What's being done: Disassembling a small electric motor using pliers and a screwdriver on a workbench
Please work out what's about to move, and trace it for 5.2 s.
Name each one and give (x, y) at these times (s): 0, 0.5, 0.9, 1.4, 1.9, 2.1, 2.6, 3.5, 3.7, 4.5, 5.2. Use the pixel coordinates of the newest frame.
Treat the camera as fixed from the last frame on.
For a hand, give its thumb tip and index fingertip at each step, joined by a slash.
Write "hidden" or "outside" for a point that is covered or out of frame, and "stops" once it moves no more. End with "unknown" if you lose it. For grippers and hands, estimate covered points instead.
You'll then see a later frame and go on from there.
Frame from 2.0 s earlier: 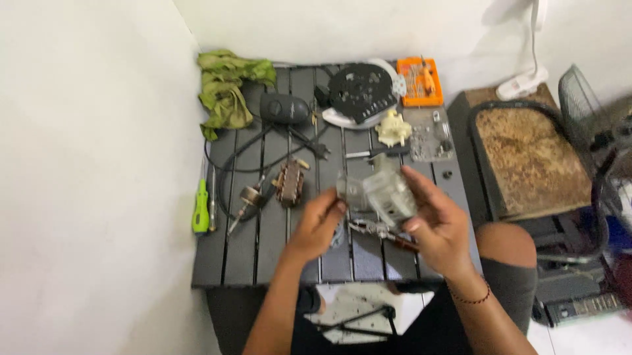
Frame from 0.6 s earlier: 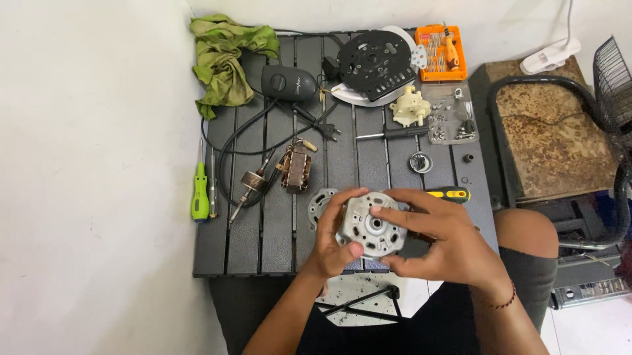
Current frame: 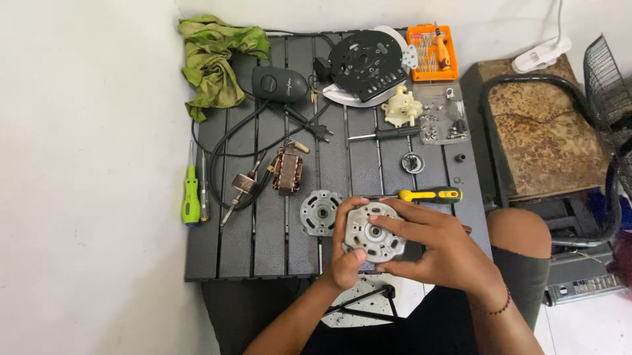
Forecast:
brown-handled pliers: (456, 230) (456, 230) (456, 230) (456, 230) (456, 230) (417, 236) (472, 252) (450, 261) (444, 272) (460, 265) (450, 305)
left hand: (364, 253)/(365, 202) (404, 266)/(365, 192) (399, 272)/(374, 202) (393, 268)/(371, 204) (393, 267)/(373, 207) (395, 266)/(377, 207) (395, 263)/(374, 205) (398, 257)/(379, 204) (395, 259)/(377, 204) (396, 261)/(375, 202) (397, 266)/(379, 203)
right hand: (379, 268)/(373, 220) (386, 262)/(377, 221) (388, 272)/(382, 205) (385, 267)/(381, 200) (412, 248)/(410, 210) (412, 252)/(407, 215) (464, 289)/(474, 257) (496, 307)/(468, 256) (484, 320)/(468, 268) (459, 260)/(449, 232) (431, 275)/(431, 260)

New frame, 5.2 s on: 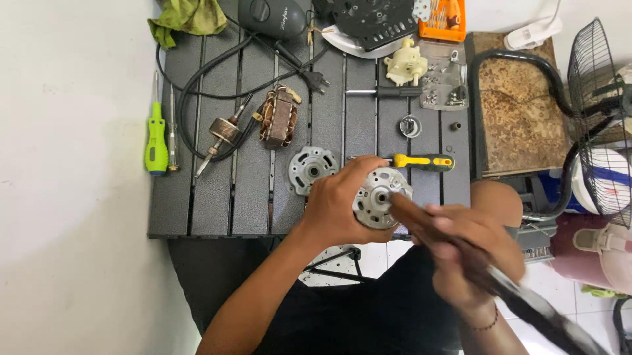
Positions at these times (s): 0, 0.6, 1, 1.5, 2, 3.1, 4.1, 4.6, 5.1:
brown-handled pliers: (484, 271) (485, 282) (484, 285) (479, 280) (505, 299) (449, 273) (523, 238) (504, 238) (499, 251)
left hand: (395, 230)/(385, 163) (395, 225)/(387, 162) (394, 228)/(384, 162) (395, 228)/(386, 162) (394, 227)/(386, 165) (385, 222)/(377, 154) (387, 219)/(376, 157) (393, 233)/(390, 168) (396, 230)/(384, 165)
right hand: (442, 240)/(441, 225) (454, 256)/(453, 240) (454, 262)/(456, 244) (428, 235)/(427, 225) (460, 268)/(467, 253) (405, 235)/(403, 223) (470, 197)/(467, 184) (444, 195)/(444, 186) (416, 204)/(417, 195)

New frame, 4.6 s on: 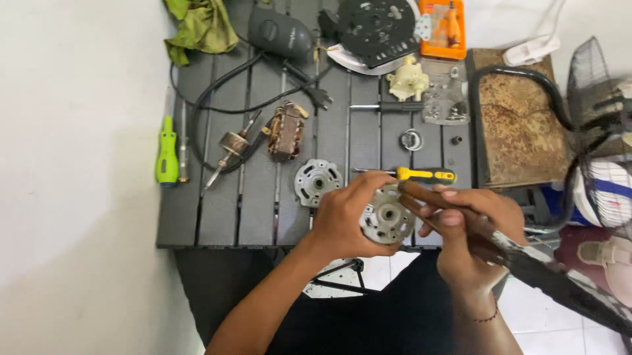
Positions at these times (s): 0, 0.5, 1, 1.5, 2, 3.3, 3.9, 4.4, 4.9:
silver cup-shaped motor housing: (387, 214) (382, 212) (383, 215) (384, 208) (385, 207) (384, 207) (362, 190) (371, 196) (368, 196)
brown-handled pliers: (504, 248) (492, 256) (474, 248) (474, 215) (445, 216) (418, 170) (383, 158) (386, 163) (390, 163)
left hand: (397, 243)/(393, 180) (400, 240)/(388, 178) (399, 244)/(392, 180) (394, 239)/(386, 176) (397, 237)/(389, 177) (392, 234)/(387, 177) (377, 225)/(360, 152) (388, 228)/(378, 164) (381, 225)/(372, 166)
right hand: (446, 207)/(447, 198) (419, 215)/(421, 207) (393, 213)/(399, 204) (467, 256)/(474, 210) (469, 257)/(444, 209) (400, 200)/(407, 190) (376, 187)/(380, 172) (383, 193)/(385, 178) (382, 191)/(387, 178)

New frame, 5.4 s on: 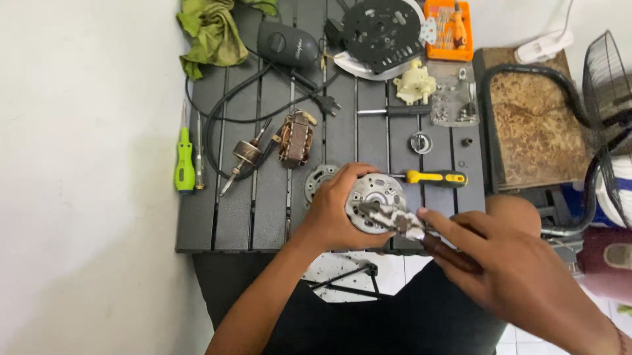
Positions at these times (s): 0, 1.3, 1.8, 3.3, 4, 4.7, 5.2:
silver cup-shaped motor housing: (375, 203) (376, 206) (372, 206) (368, 202) (367, 203) (369, 206) (348, 201)
brown-handled pliers: (420, 232) (433, 225) (441, 216) (448, 236) (449, 226) (424, 215) (457, 225)
left hand: (390, 234)/(377, 171) (390, 239)/(380, 176) (386, 237)/(374, 175) (383, 234)/(370, 172) (382, 233)/(367, 173) (389, 233)/(370, 175) (355, 238)/(349, 168)
right hand: (436, 263)/(420, 210) (475, 257)/(440, 216) (474, 244)/(444, 204) (460, 268)/(461, 226) (450, 259)/(473, 206) (418, 236)/(420, 201) (369, 223)/(371, 216)

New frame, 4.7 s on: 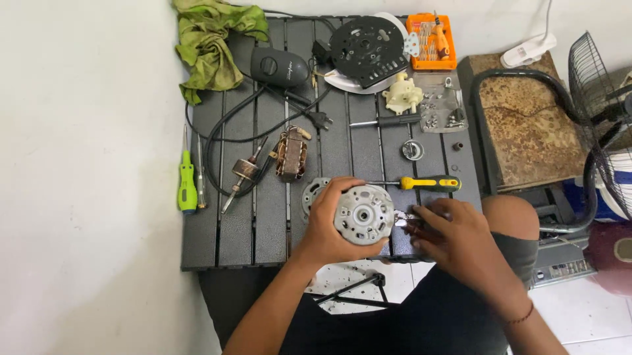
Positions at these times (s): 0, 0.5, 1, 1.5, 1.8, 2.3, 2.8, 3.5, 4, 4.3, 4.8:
silver cup-shaped motor housing: (363, 215) (341, 211) (330, 201) (341, 202) (344, 206) (352, 206) (352, 210) (353, 212) (355, 208) stops
brown-handled pliers: (420, 221) (450, 228) stops
metal bracket with pivot pin: hidden hidden (393, 162) (389, 151) (394, 167) (396, 172) (393, 169) (395, 177) (389, 168) (389, 171) (394, 171)
left hand: (384, 240)/(363, 185) (349, 246)/(342, 179) (282, 201)/(328, 180) (333, 202)/(336, 190) (333, 205)/(338, 196) (338, 210)/(343, 194) (338, 211)/(339, 198) (344, 211)/(344, 204) stops
right hand: (417, 243)/(416, 208) (366, 232)/(368, 225) (395, 194)/(380, 194) (404, 175)/(395, 174) (373, 210)/(376, 193) (359, 208)/(374, 195) (361, 212)/(375, 197) (362, 215)/(376, 200) (363, 211)/(376, 196) (363, 211)/(374, 196) (367, 205)/(377, 196)

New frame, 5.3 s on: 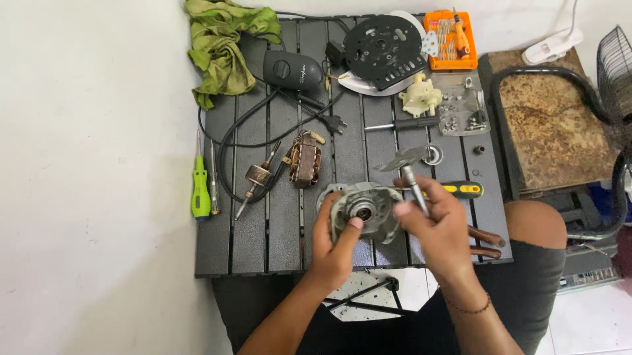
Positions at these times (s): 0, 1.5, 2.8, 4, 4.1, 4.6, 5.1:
silver cup-shaped motor housing: (365, 213) (281, 199) (337, 218) (284, 225) (272, 223) (275, 231) (271, 229)
metal bracket with pivot pin: (408, 170) (375, 112) (369, 110) stops
left hand: (354, 218)/(356, 197) (255, 229)/(257, 179) (321, 244)/(346, 180) (328, 235)/(302, 209) (346, 219)/(330, 190) (301, 245)/(250, 212) (291, 238)/(256, 207)
right hand: (396, 201)/(400, 182) (389, 111)/(385, 105) (340, 221)/(343, 202) (450, 158)/(446, 149) (437, 161)/(436, 151) (427, 170)/(439, 146) (428, 170)/(428, 150)

